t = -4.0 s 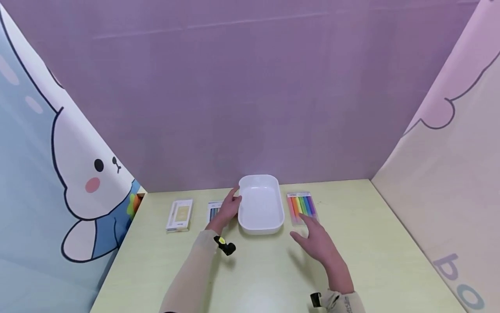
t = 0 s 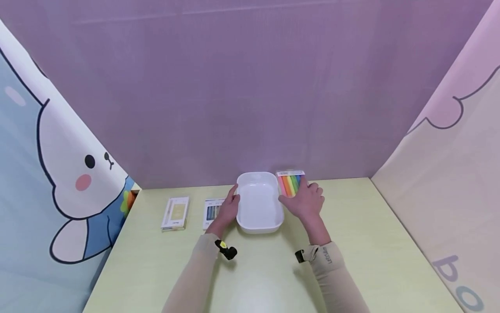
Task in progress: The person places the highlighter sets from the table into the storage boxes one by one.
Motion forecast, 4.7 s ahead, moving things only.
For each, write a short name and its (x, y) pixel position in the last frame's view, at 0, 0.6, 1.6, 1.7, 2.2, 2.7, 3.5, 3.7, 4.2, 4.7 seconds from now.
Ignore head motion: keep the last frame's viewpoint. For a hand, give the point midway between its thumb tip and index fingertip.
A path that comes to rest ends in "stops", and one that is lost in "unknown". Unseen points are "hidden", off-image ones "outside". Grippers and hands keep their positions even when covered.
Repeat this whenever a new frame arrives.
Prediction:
clear pack of rainbow highlighters: (293, 187) (274, 186) (260, 187) (260, 188) (260, 206) stops
right hand: (291, 185) (272, 185) (256, 188) (256, 188) (261, 192) (271, 192) (274, 196) stops

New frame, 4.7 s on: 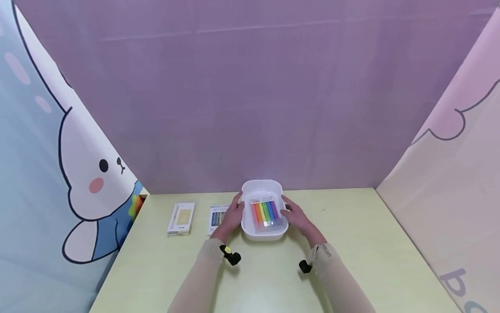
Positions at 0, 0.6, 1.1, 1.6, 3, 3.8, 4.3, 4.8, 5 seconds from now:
white marker box with multicolor picture: (219, 219) (219, 219) (219, 219) (219, 219) (219, 218) (220, 216) (227, 209) (237, 205) (241, 205)
left hand: (241, 196) (241, 196) (236, 201) (222, 207) (219, 219) (220, 217) (227, 210) (237, 206) (240, 207)

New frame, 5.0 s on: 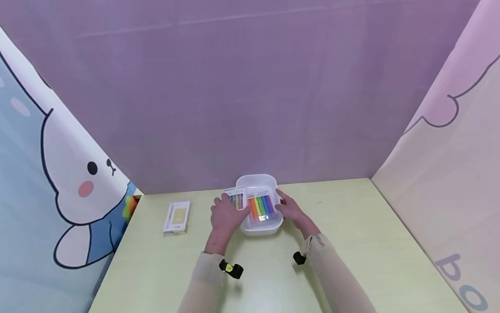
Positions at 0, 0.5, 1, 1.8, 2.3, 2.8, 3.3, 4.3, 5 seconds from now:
white marker box with multicolor picture: (236, 202) (244, 202) (251, 200) (257, 197) (261, 206) stops
left hand: (236, 204) (244, 204) (250, 201) (256, 195) (257, 196) (247, 200) (235, 202) (208, 209) (181, 216)

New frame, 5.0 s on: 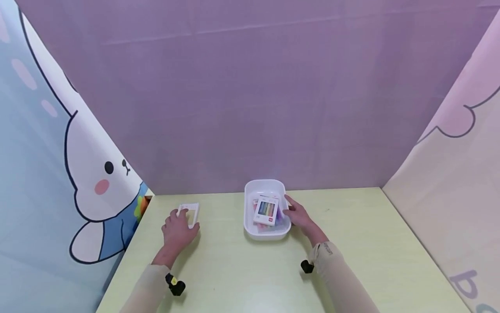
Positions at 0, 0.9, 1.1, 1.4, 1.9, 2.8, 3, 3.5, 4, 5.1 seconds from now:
white highlighter box with yellow panel: (186, 218) (186, 217) (186, 217) (186, 218) (186, 218) (192, 214) (195, 212) (210, 207) (226, 203) (254, 201)
left hand: (189, 217) (187, 218) (187, 219) (187, 219) (185, 220) (192, 214) (195, 213) (209, 208) (225, 204) (253, 200)

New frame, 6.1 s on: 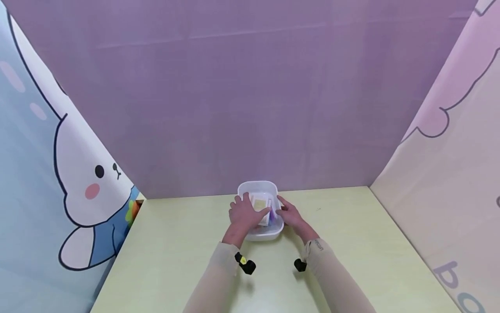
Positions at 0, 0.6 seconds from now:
left hand: (256, 201) (244, 206)

